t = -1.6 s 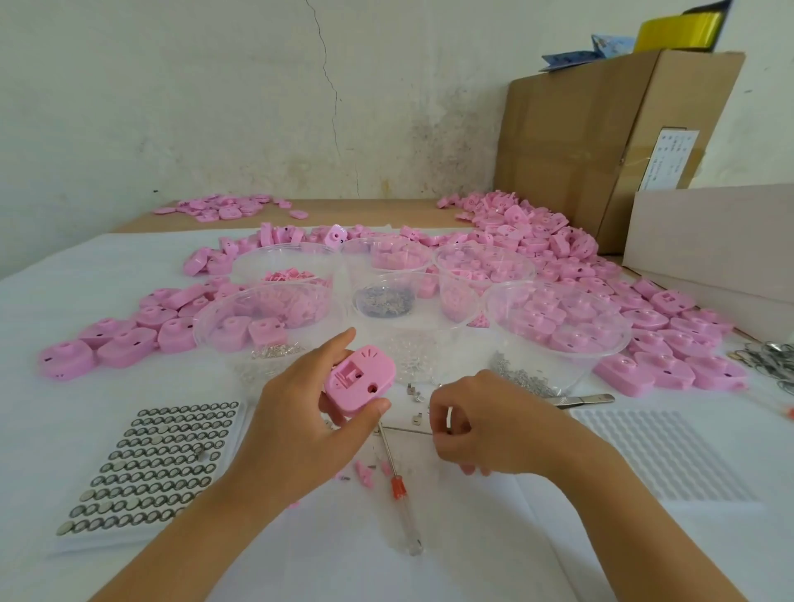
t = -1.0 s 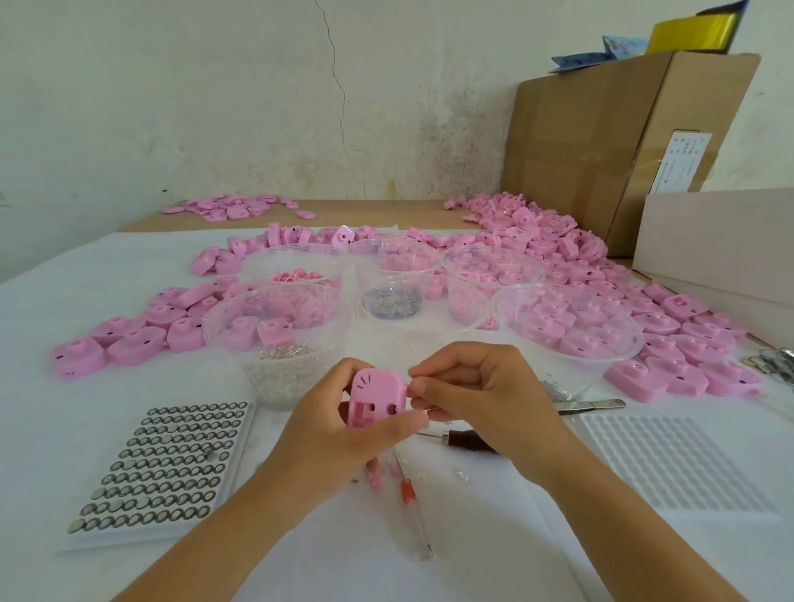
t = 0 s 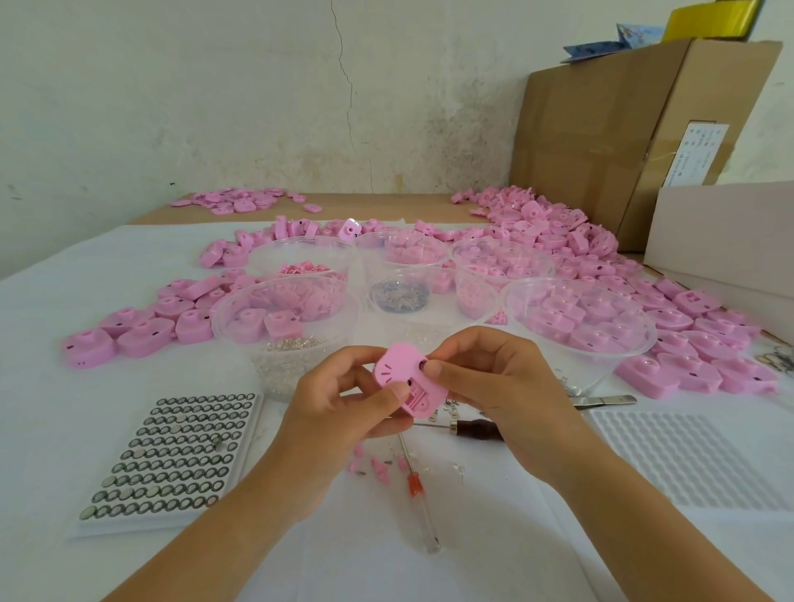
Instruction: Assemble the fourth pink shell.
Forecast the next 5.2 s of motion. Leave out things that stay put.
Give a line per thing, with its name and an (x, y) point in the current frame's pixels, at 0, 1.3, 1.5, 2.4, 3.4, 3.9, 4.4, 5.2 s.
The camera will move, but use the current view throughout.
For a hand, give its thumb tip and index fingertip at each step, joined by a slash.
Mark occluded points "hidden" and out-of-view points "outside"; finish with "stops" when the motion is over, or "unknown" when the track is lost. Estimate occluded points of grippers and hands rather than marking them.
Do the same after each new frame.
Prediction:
pink toy camera shell: (411, 380) (400, 388) (402, 395) (402, 388) (402, 384) (410, 395) (419, 403) (414, 409)
left hand: (406, 394)/(403, 358) (409, 405)/(393, 381) (413, 411)/(397, 386) (413, 406)/(408, 370) (409, 399)/(395, 387) (419, 402)/(424, 381) (430, 416)/(431, 384) (436, 435)/(422, 368)
right hand: (422, 371)/(431, 364) (421, 381)/(408, 377) (426, 385)/(413, 384) (426, 378)/(425, 389) (428, 376)/(427, 377) (437, 377)/(439, 374) (428, 394)/(433, 387) (421, 393)/(410, 368)

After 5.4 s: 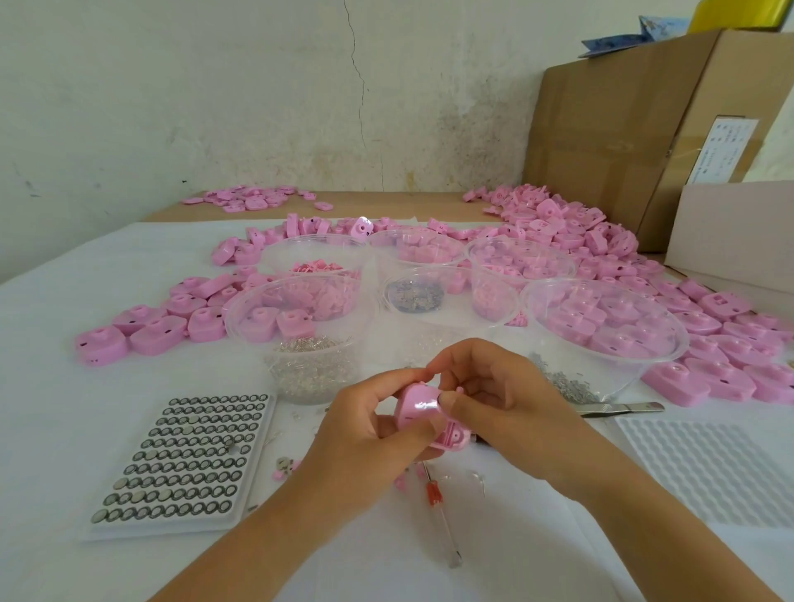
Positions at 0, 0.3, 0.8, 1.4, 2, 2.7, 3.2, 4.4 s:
pink toy camera shell: (432, 415) (425, 417) (407, 410) (394, 413) (396, 400) (388, 417) (406, 385) (370, 387)
clear and red screwdriver: (434, 493) (434, 493) (434, 493) (434, 493) (434, 493) (411, 502) (398, 507) (398, 507)
left hand: (443, 422)/(447, 376) (451, 414)/(448, 380) (406, 392)/(411, 353) (393, 389)/(404, 359) (394, 373)/(412, 358) (405, 387)/(404, 346) (387, 357)/(404, 347) (351, 376)/(396, 369)
right hand: (438, 396)/(422, 381) (428, 393)/(419, 394) (468, 465)/(469, 459) (452, 456)/(449, 461) (424, 455)/(420, 456) (404, 460)/(389, 464) (397, 438)/(380, 437) (449, 266)/(425, 261)

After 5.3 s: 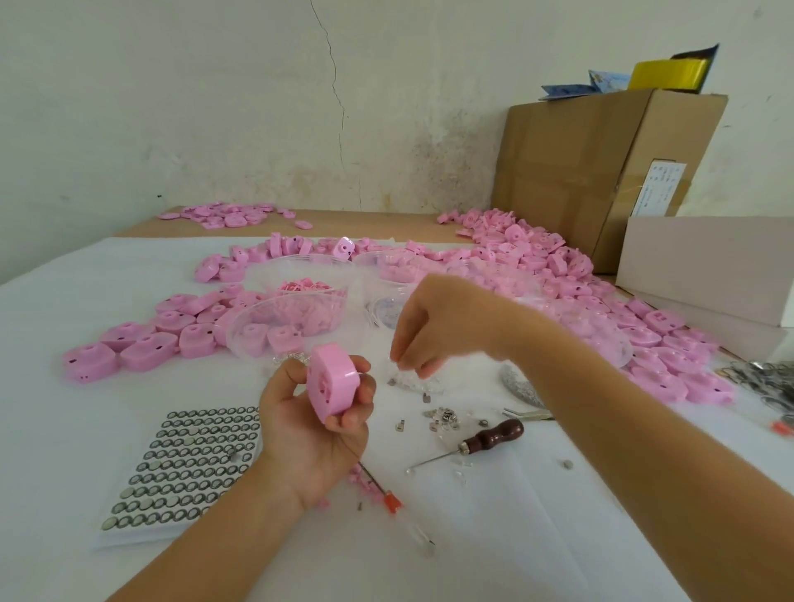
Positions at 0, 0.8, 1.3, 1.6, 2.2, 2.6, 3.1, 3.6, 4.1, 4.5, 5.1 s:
pink toy camera shell: (333, 380) (343, 375) (383, 362) (388, 365) (401, 375) (400, 375) (403, 371) (405, 374) (400, 372) (396, 374) (391, 367)
left hand: (329, 383)/(366, 371) (334, 381)/(378, 368) (369, 395)/(391, 361) (411, 402)/(398, 344) (411, 387)/(398, 339) (411, 391)/(406, 357) (404, 390)/(397, 357) (403, 387)/(395, 354) (412, 388)/(406, 357) (410, 386)/(398, 359) (401, 380)/(385, 352)
right hand: (404, 366)/(394, 363) (394, 417)/(388, 416) (401, 399)/(397, 403) (421, 376)/(415, 374) (409, 367)/(404, 358) (404, 373)/(408, 367) (403, 377)/(424, 355) (403, 378)/(413, 349) (393, 370)/(395, 349) (390, 374)/(387, 353) (406, 358)/(402, 356)

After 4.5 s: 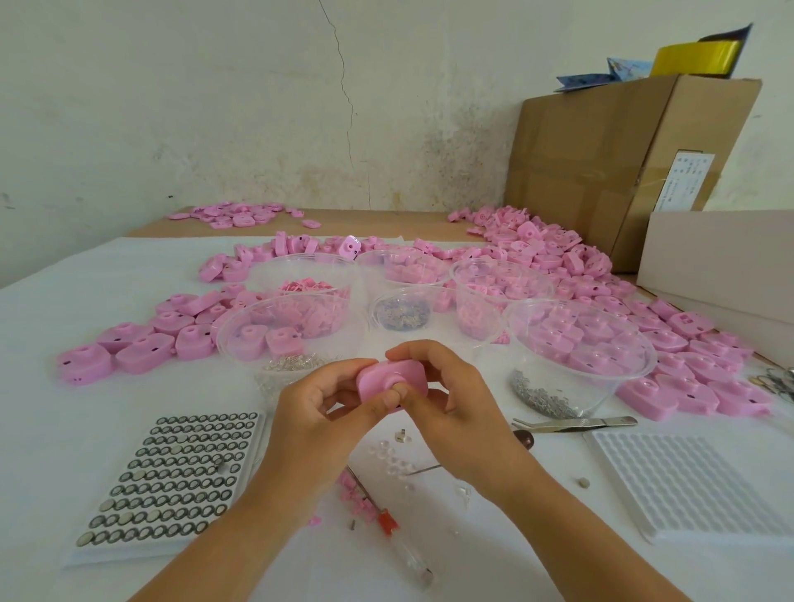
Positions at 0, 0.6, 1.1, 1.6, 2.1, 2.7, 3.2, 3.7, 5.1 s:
pink toy camera shell: (392, 382) (386, 375) (380, 381) (393, 375) (387, 384) (377, 379) (354, 381) (364, 393) (365, 429)
left hand: (405, 396)/(394, 365) (395, 389)/(382, 357) (394, 391)/(382, 367) (414, 398)/(393, 357) (403, 403)/(390, 367) (384, 379)/(373, 357) (362, 373)/(366, 354) (374, 379)/(381, 373) (404, 382)/(398, 383)
right hand: (388, 382)/(383, 358) (403, 364)/(397, 363) (396, 373)/(384, 377) (392, 378)/(392, 340) (382, 384)/(386, 360) (416, 342)/(383, 332) (438, 422)/(437, 425) (455, 421)/(425, 423) (405, 390)/(393, 372)

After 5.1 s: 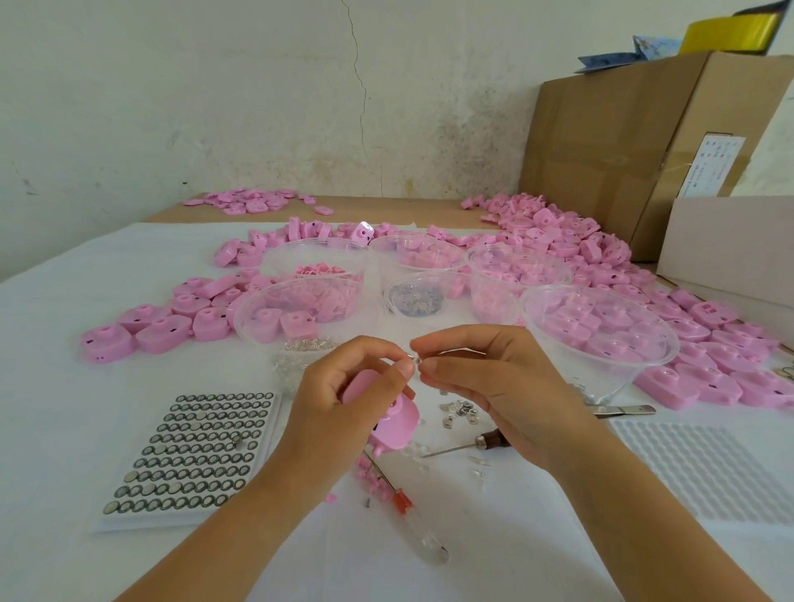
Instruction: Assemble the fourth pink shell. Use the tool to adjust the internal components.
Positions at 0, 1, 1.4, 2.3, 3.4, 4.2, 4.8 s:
pink toy camera shell: (382, 408) (410, 412) (407, 415) (412, 390) (397, 376) (387, 365) (396, 374)
awl with dark wooden handle: (488, 441) (488, 441) (488, 441) (488, 441) (490, 440) (492, 356) (442, 354)
small LED with wire legs: (416, 357) (432, 333) (439, 323) (422, 354) hidden hidden hidden
left hand: (422, 363)/(416, 364) (444, 416)/(431, 375) (413, 354)/(430, 412) (408, 389)/(435, 382) (417, 392)/(416, 359) (410, 378)/(404, 329) (431, 396)/(419, 341)
right hand: (421, 372)/(410, 353) (433, 340)/(432, 320) (448, 340)/(435, 331) (418, 357)/(419, 354) (487, 455)/(477, 429) (480, 329)/(446, 344) (424, 378)/(408, 342)

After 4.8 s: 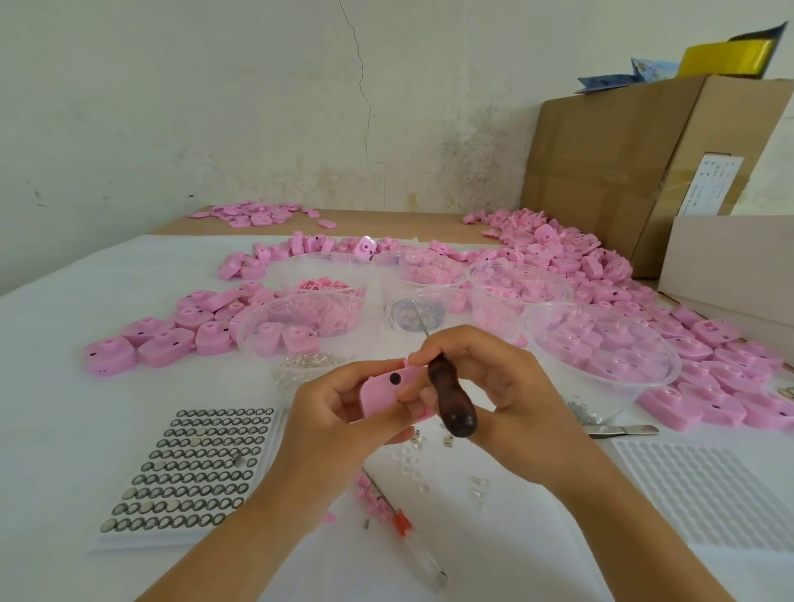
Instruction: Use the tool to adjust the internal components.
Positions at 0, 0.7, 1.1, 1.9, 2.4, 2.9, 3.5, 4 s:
pink toy camera shell: (397, 393) (382, 376) (373, 371) (373, 372) (368, 373) (365, 372) (366, 378) (370, 377)
awl with dark wooden handle: (443, 376) (489, 365) (478, 413) (483, 412) (477, 418) (465, 428) (472, 432) (484, 434)
left hand: (432, 416)/(420, 360) (411, 393)/(397, 348) (405, 387)/(391, 340) (402, 386)/(391, 333) (388, 382)/(386, 347) (377, 380)/(382, 345) (379, 386)/(387, 347) (386, 386)/(385, 346)
right hand: (425, 397)/(409, 361) (472, 324)/(443, 322) (434, 381)/(420, 380) (439, 379)/(423, 387) (433, 382)/(416, 389) (423, 388)/(408, 389) (437, 391)/(411, 401) (447, 396)/(419, 412)

